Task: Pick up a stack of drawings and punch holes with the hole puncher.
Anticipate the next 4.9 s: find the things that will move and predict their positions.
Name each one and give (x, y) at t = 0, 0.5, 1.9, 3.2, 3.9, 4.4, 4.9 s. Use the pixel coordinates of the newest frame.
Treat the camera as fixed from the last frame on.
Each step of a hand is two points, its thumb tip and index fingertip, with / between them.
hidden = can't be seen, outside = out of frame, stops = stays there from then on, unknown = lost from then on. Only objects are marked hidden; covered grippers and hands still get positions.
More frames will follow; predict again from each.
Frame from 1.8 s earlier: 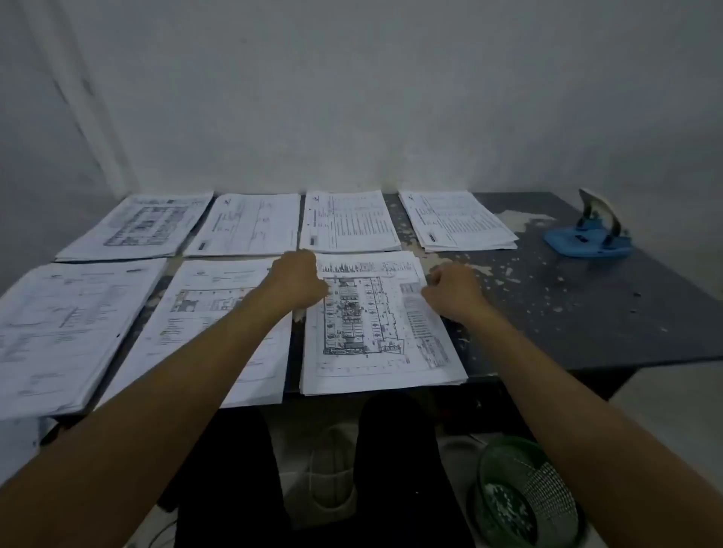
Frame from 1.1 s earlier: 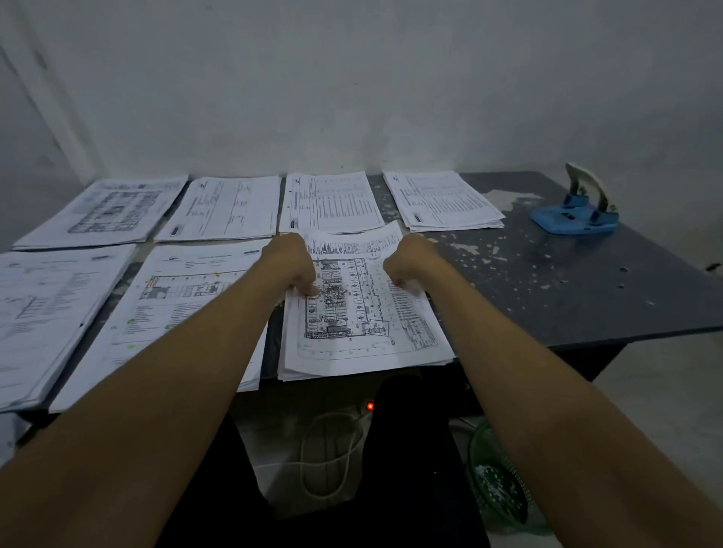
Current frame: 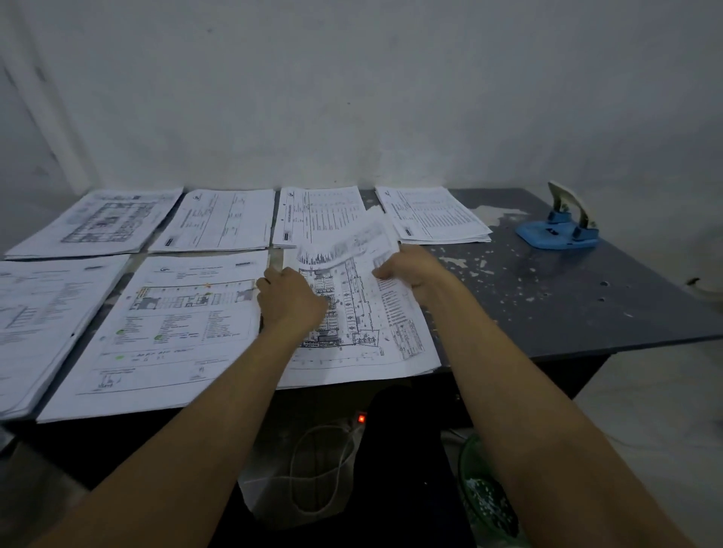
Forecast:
stack of floor plan drawings: (348, 305) (360, 280) (343, 201) (457, 216) (505, 228) (523, 240) (530, 261)
blue hole puncher: (558, 226) (558, 226) (558, 226) (558, 226) (562, 233) (589, 252) (596, 256)
left hand: (319, 300)/(288, 282) (309, 252)/(292, 248) (281, 168)/(282, 172) (406, 160)/(410, 183) (461, 189)/(465, 203) (476, 203)/(482, 216) (481, 218)/(481, 233)
right hand: (376, 278)/(377, 263) (391, 266)/(391, 247) (406, 176)/(396, 167) (521, 174)/(512, 194) (563, 196)/(559, 205) (572, 211)/(572, 224) (570, 189)/(571, 222)

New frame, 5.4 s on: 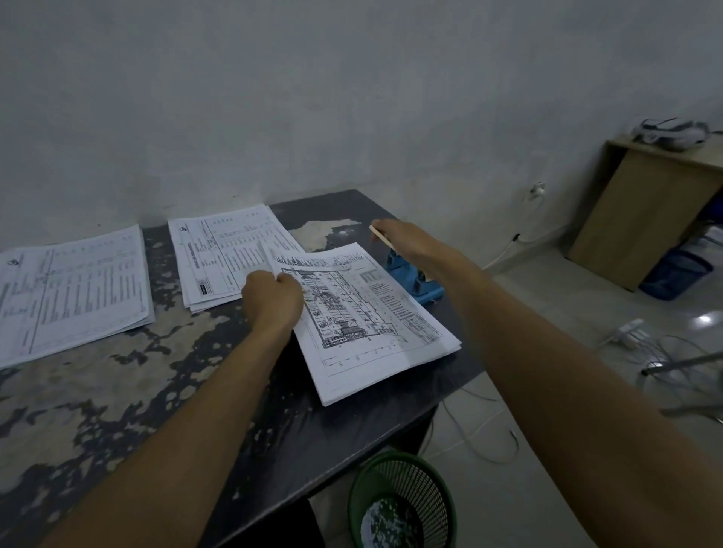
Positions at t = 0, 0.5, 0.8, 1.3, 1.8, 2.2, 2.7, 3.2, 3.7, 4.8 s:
stack of floor plan drawings: (350, 308) (368, 308) (367, 310) (363, 312) (362, 307) (357, 307) (355, 308) (361, 305) (318, 315) (164, 402)
blue hole puncher: (413, 277) (413, 273) (412, 275) (414, 285) (411, 282) (426, 276) (413, 281) (414, 278) (392, 283) (392, 283)
left hand: (277, 278)/(285, 289) (292, 276)/(301, 292) (293, 281)/(305, 296) (293, 283)/(303, 297) (293, 283)/(305, 299) (292, 282)/(303, 299) (293, 283)/(304, 302) (292, 282)/(301, 301) (230, 293)/(242, 316) outside
right hand: (377, 223)/(374, 247) (375, 227)/(374, 251) (374, 228)/(373, 251) (370, 241)/(368, 254) (370, 242)/(369, 246) (362, 262)/(371, 254) (347, 243)/(359, 240) (363, 226)/(388, 242) (357, 230)/(363, 230) (145, 409)/(153, 399)

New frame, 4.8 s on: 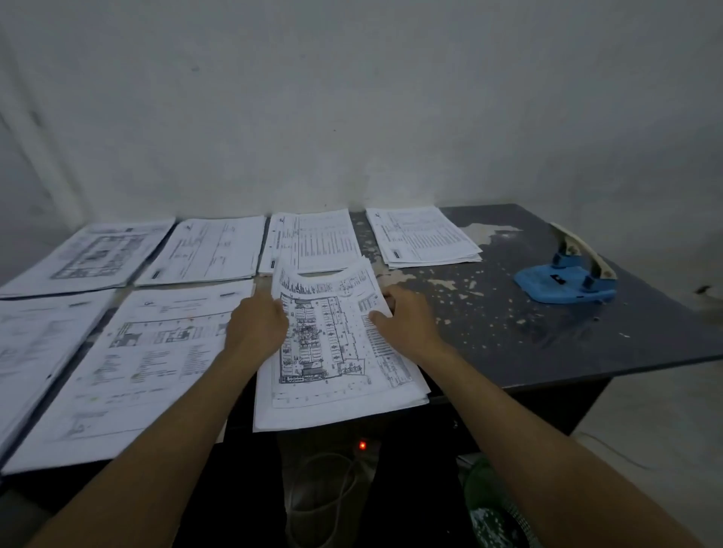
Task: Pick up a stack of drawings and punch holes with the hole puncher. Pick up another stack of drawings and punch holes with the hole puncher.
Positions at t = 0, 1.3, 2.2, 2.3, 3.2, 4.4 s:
stack of floor plan drawings: (334, 342) (330, 342) (371, 272) stops
stack of printed table forms: (420, 235) (420, 235) (420, 235) (420, 235) (422, 236) (420, 166)
left hand: (276, 296)/(270, 294) (288, 295)/(271, 291) (385, 239)/(381, 241) (389, 239)/(386, 241) (398, 234)/(391, 232) (376, 143)/(379, 157)
right hand: (372, 312)/(376, 308) (372, 287)/(374, 278) (442, 234)/(451, 227) (444, 232)/(461, 223) (453, 231)/(452, 229) (454, 162)/(454, 151)

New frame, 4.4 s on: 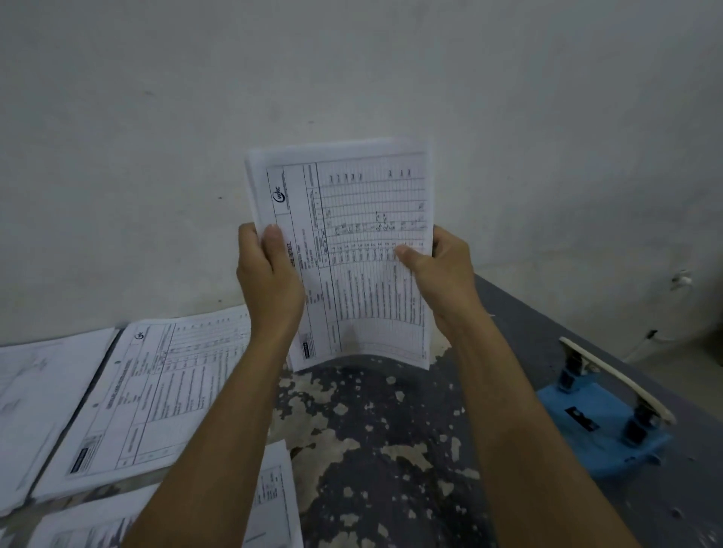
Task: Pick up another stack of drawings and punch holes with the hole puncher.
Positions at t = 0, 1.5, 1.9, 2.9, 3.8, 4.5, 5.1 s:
stack of printed table forms: (348, 254) (351, 266) (349, 264) (355, 267) (346, 254) (370, 232) (433, 366)
left hand: (269, 224)/(279, 245) (281, 227)/(282, 258) (282, 228)/(282, 255) (276, 225)/(285, 247) (274, 228)/(289, 257) (289, 188)/(296, 223) (344, 286)/(354, 316)
right hand: (399, 245)/(398, 230) (442, 221)/(410, 232) (424, 200)/(439, 196) (395, 250)/(407, 232) (412, 234)/(399, 256) (447, 203)/(433, 221) (531, 264)/(531, 271)

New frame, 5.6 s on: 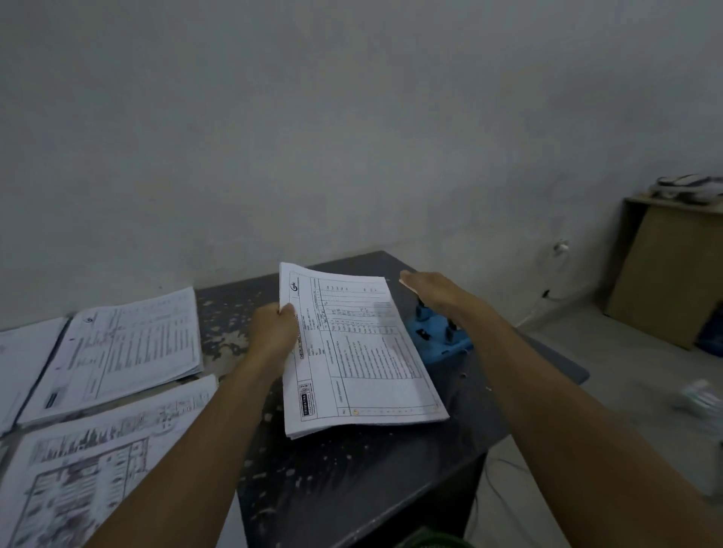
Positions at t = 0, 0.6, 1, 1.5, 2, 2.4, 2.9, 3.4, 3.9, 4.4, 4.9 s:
stack of printed table forms: (354, 345) (388, 350) (388, 356) (394, 353) (401, 360) (399, 359) (400, 360) (400, 362) (397, 363) stops
blue hole puncher: (436, 331) (444, 325) (444, 325) (444, 326) (442, 324) (443, 324) (442, 323) (442, 324) (440, 327) (442, 324) (452, 325)
left hand: (288, 306)/(302, 315) (322, 326)/(325, 324) (319, 324)/(326, 331) (327, 312)/(331, 316) (329, 338)/(339, 341) (327, 338)/(340, 341) (327, 339)/(340, 345) (328, 339)/(340, 346) (328, 338)/(338, 347) stops
right hand: (398, 268)/(407, 276) (405, 276)/(410, 286) (405, 279)/(408, 293) (403, 281)/(406, 296) (404, 280)/(414, 287) (404, 282)/(407, 295) (403, 281)/(405, 301) (401, 281)/(404, 299) (401, 295)/(402, 309) (398, 302)/(397, 302) (388, 318)/(397, 308)

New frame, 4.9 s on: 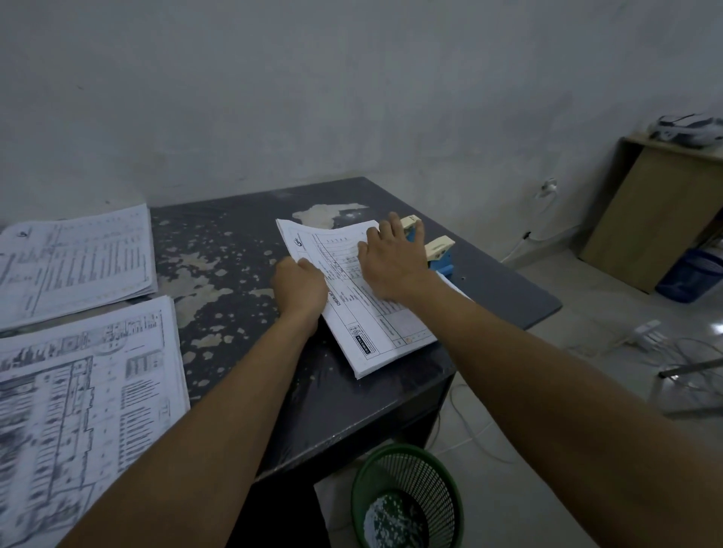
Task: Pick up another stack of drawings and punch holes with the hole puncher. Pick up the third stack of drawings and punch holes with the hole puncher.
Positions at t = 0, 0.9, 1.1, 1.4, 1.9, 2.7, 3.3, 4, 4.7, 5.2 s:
stack of printed table forms: (366, 290) (371, 283) (352, 276) (292, 254) (235, 213) (211, 228) stops
stack of printed table forms: (73, 261) (73, 261) (73, 261) (73, 261) (73, 261) (73, 261) (38, 261) (42, 266) outside outside
blue hole puncher: (432, 253) (422, 256) (411, 255) (402, 261) stops
left hand: (296, 261)/(305, 267) (296, 259)/(310, 267) (274, 248)/(290, 259) (213, 216)/(229, 228) (163, 181)/(180, 194) (149, 178)/(131, 194) (33, 282)/outside (33, 275)/outside outside outside
right hand: (364, 242)/(375, 234) (383, 198)/(382, 221) (376, 206)/(383, 225) (337, 198)/(342, 201) (296, 217)/(296, 217) (244, 209)/(251, 202) (110, 265)/(120, 259) (103, 274)/(130, 250) (68, 201)/(66, 170) (97, 159)/(102, 129)

